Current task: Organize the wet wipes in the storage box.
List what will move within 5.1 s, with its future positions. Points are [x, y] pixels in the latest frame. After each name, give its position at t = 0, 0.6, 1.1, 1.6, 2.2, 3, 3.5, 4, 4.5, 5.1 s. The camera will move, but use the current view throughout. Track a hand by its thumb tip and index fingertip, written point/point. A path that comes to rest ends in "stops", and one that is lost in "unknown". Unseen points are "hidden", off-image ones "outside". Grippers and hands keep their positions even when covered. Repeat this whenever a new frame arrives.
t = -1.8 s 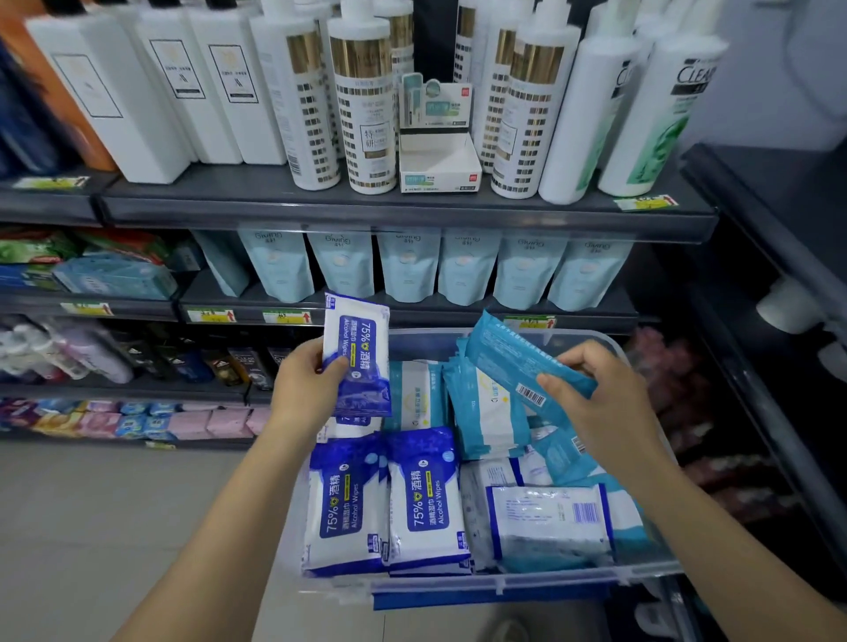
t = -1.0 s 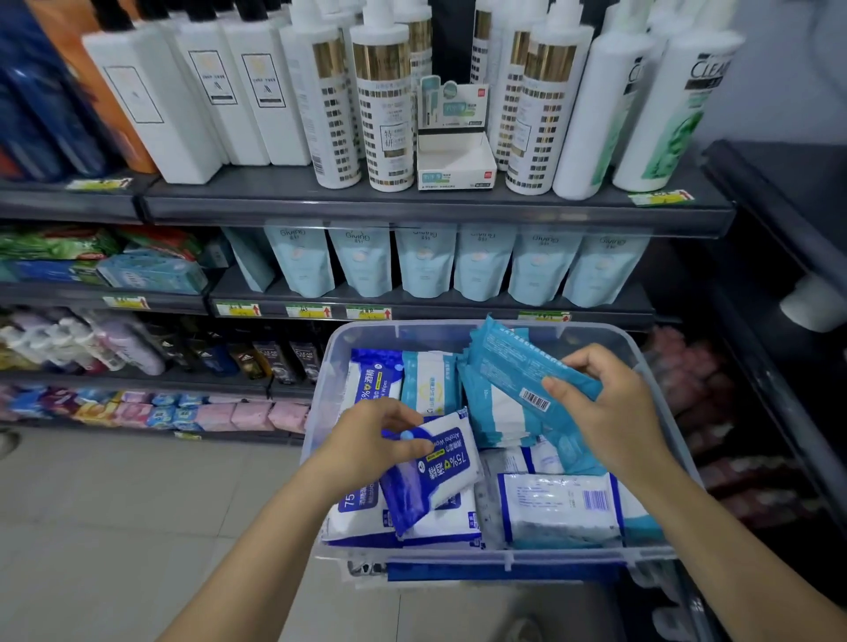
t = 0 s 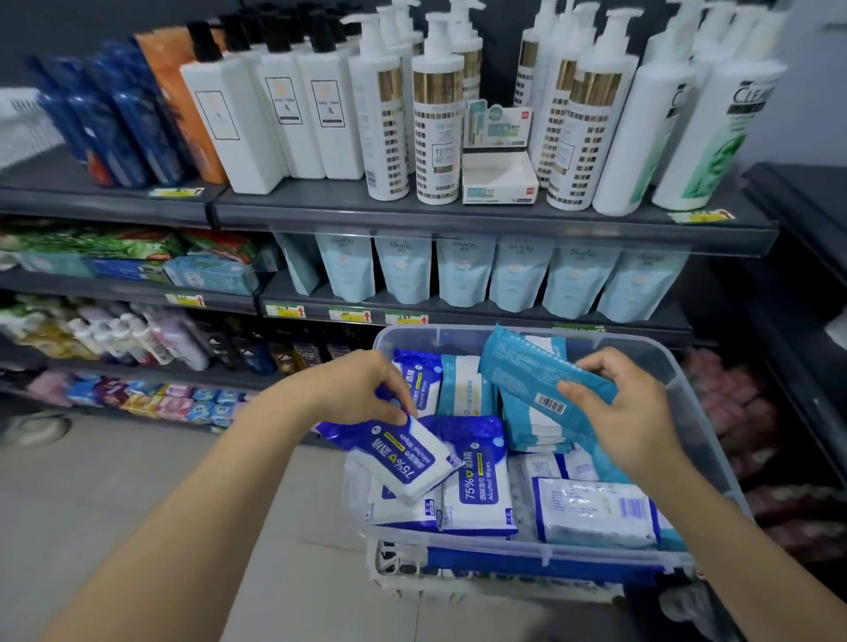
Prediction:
blue and white alcohol wipes pack: [394, 453] [406, 479] [405, 481] [405, 466] stops
teal and white wipes pack: [543, 383] [544, 377] [541, 378] [508, 390] [546, 388] [511, 426] [524, 415] [540, 405] [500, 373] hidden
teal and white wipes pack: [614, 452] [614, 452] [614, 452] [614, 452] [614, 452] [614, 452] [618, 444] [568, 387] [547, 386] [507, 379]
teal and white wipes pack: hidden hidden hidden hidden hidden hidden hidden hidden [654, 451] [629, 465]
left hand: [407, 415]/[417, 415] [423, 455]/[443, 403] [406, 484]/[448, 430] [443, 348]/[470, 378] [510, 385]/[505, 362] [488, 393]/[491, 393] [527, 407]/[514, 386] [527, 355]/[550, 358] [526, 365]/[526, 349] [503, 361]/[488, 348]
right hand: [562, 378]/[573, 378] [564, 375]/[572, 378] [560, 376]/[568, 377] [549, 394]/[534, 388] [600, 378]/[595, 360] [605, 506]/[619, 491] [626, 427]/[615, 417] [630, 414]/[616, 412] [580, 386]/[571, 354] [608, 441]/[600, 425]

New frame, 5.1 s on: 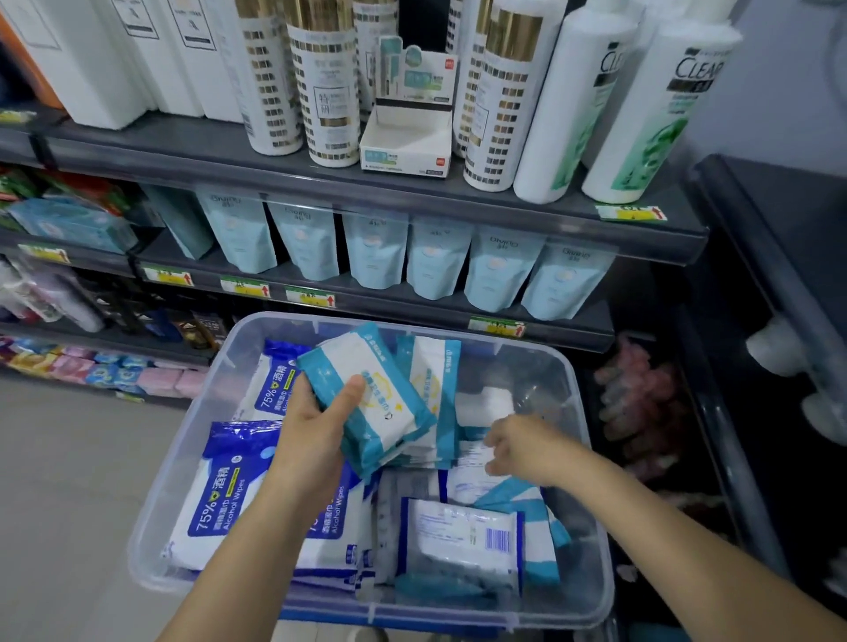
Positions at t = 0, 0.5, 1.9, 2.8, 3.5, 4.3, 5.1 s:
teal and white wipes pack: [510, 487] [542, 424] [370, 413] [383, 412] [404, 423] hidden hidden
teal and white wipes pack: [537, 539] [537, 539] [537, 539] [500, 461] [472, 401] [424, 421] [341, 376]
left hand: [360, 376]/[351, 355] [380, 377]/[373, 353] [353, 382]/[338, 375] [370, 382]/[360, 370] [407, 386]/[405, 372] [422, 381]/[410, 371] [346, 360]/[347, 355]
right hand: [487, 464]/[488, 440] [565, 397]/[550, 400] [497, 482]/[483, 457] [507, 435]/[512, 443] [504, 385]/[501, 376] [434, 400]/[447, 343] [423, 399]/[414, 367]

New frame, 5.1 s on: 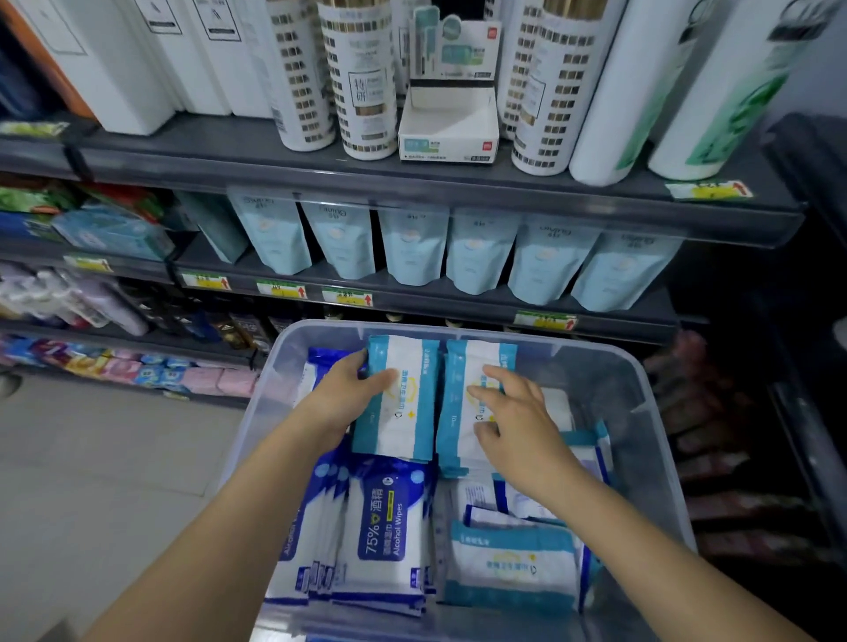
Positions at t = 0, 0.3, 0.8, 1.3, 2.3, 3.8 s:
teal and white wipes pack: [400, 396] [402, 399] [424, 412] stops
teal and white wipes pack: [511, 567] [511, 567] [511, 567] [533, 569] [408, 429] [417, 436]
teal and white wipes pack: hidden hidden [570, 448] [570, 448] [570, 448] [558, 476]
blue and white alcohol wipes pack: [543, 490] [543, 490] [543, 490] [543, 490] [556, 488] [519, 568]
left hand: [395, 369]/[395, 363] [391, 364]/[380, 380] [429, 427]/[430, 398] [431, 459]/[438, 445] [380, 410]/[386, 389] [387, 420]/[393, 400]
right hand: [481, 410]/[467, 374] [487, 407]/[477, 368] [528, 518]/[516, 480] [538, 548]/[553, 542] [520, 573]/[504, 518] [531, 497]/[543, 466]

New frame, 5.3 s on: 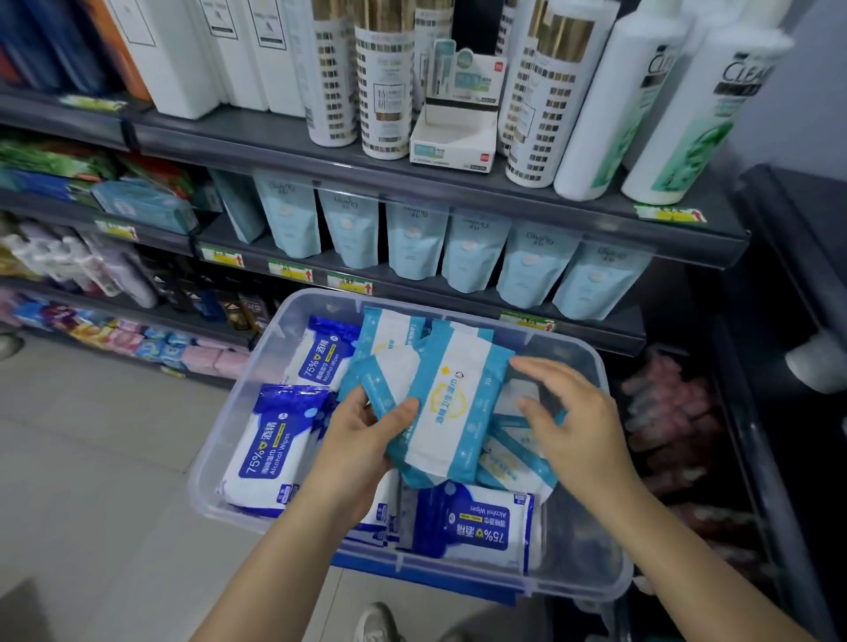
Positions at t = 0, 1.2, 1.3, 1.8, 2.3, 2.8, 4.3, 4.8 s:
teal and white wipes pack: [451, 401] [425, 392] [403, 392] [396, 405] [432, 399] hidden hidden hidden
teal and white wipes pack: [513, 463] [513, 463] [513, 463] [510, 447] [531, 412] [456, 425] [400, 389] hidden
teal and white wipes pack: hidden hidden hidden hidden [548, 435] [548, 435] [543, 382] [454, 392]
left hand: [415, 402]/[410, 374] [415, 371]/[405, 355] [390, 364]/[383, 351] [385, 374]/[381, 364] [431, 357]/[428, 346] [426, 379]/[449, 374] [393, 363]/[386, 352] [426, 362]/[421, 347]
right hand: [521, 394]/[507, 354] [503, 394]/[505, 398] [511, 429]/[516, 410] [526, 453]/[526, 432] [551, 408]/[507, 355] [436, 389]/[413, 317] [524, 356]/[539, 352] [440, 353]/[453, 330]

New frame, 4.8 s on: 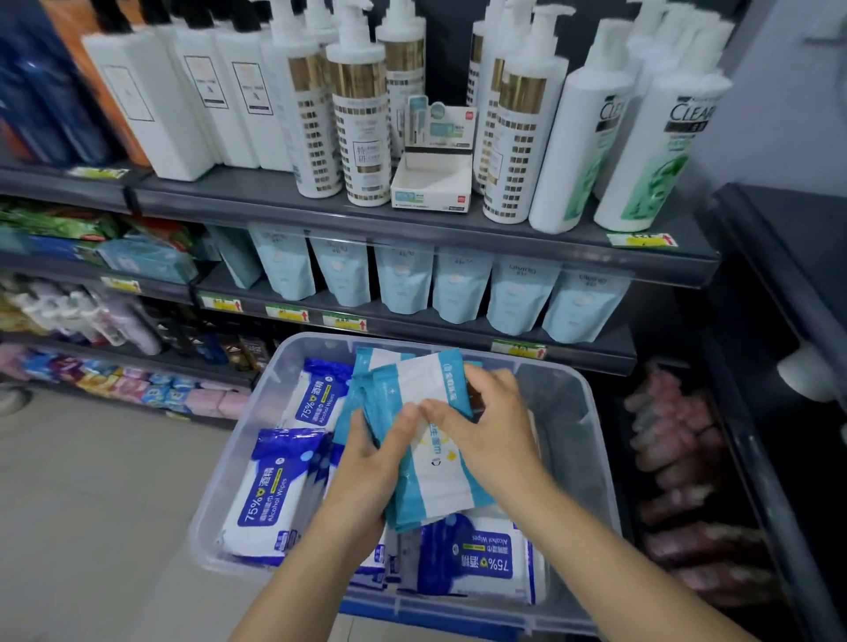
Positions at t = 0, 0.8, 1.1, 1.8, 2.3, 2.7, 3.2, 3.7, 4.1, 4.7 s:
teal and white wipes pack: [430, 437] [485, 493] [481, 480] [510, 438] [518, 426] [506, 438] stops
blue and white alcohol wipes pack: [476, 556] [476, 556] [476, 556] [476, 556] [476, 556] [476, 556] [476, 556] [471, 551] [404, 488] [335, 478]
left hand: [408, 405]/[406, 387] [468, 445]/[453, 426] [450, 444]/[449, 435] [439, 409]/[449, 372] [437, 410]/[437, 391] [434, 416]/[433, 391] [428, 427]/[417, 408] [457, 485]/[447, 453] [405, 485]/[394, 471] [332, 476]/[324, 451]
right hand: [423, 394]/[434, 371] [469, 452]/[459, 415] [478, 445]/[475, 419] [511, 418]/[519, 405] [523, 406]/[529, 388] [503, 415]/[511, 416] [475, 547]/[473, 507] [493, 509]/[483, 512] [483, 464]/[482, 428] [467, 550]/[487, 548]

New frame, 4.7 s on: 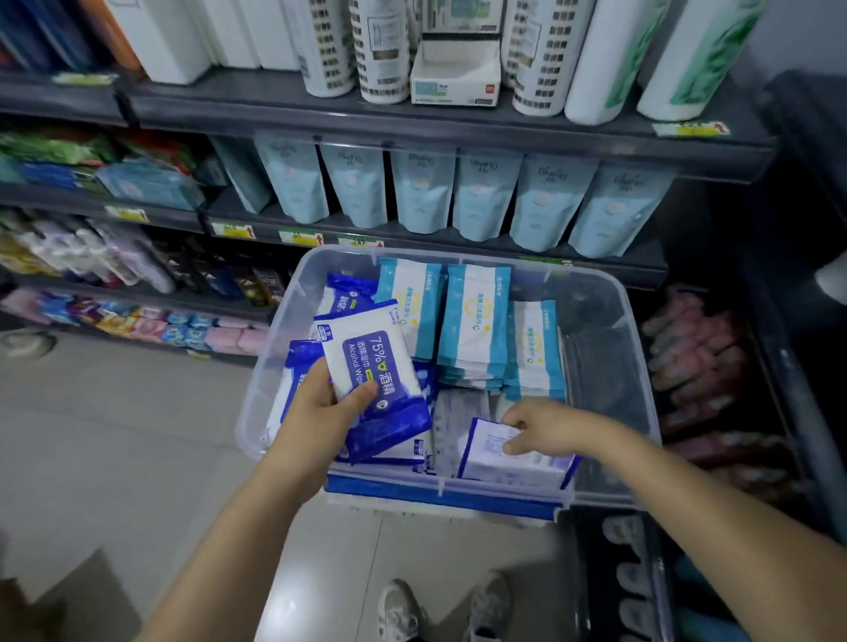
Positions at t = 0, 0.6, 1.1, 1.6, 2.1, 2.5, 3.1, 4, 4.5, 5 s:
blue and white alcohol wipes pack: [372, 379] [372, 341] [368, 345] hidden hidden hidden hidden hidden hidden hidden
blue and white alcohol wipes pack: [519, 457] [420, 386] [404, 398] [355, 355] [359, 349] [371, 351] [359, 327] [349, 324] hidden hidden
blue and white alcohol wipes pack: [457, 424] [457, 424] [457, 424] [457, 424] [462, 437] [507, 429] [433, 339] [426, 355] [379, 363] [413, 346]
left hand: [371, 372]/[360, 352] [386, 348]/[410, 338] [397, 386]/[383, 342] [352, 332]/[352, 327] [352, 332]/[345, 326] [365, 329]/[358, 322] [365, 312]/[399, 320] [401, 356]/[385, 319] [395, 352]/[380, 319] [422, 327]/[403, 306]
right hand: [500, 445]/[521, 442] [449, 415]/[425, 397] [438, 376]/[446, 357] [488, 408]/[493, 420] [460, 422]/[484, 417] [512, 420]/[514, 416] [487, 334]/[459, 326] [437, 347]/[467, 316] [394, 338]/[402, 301] [424, 341]/[412, 304]

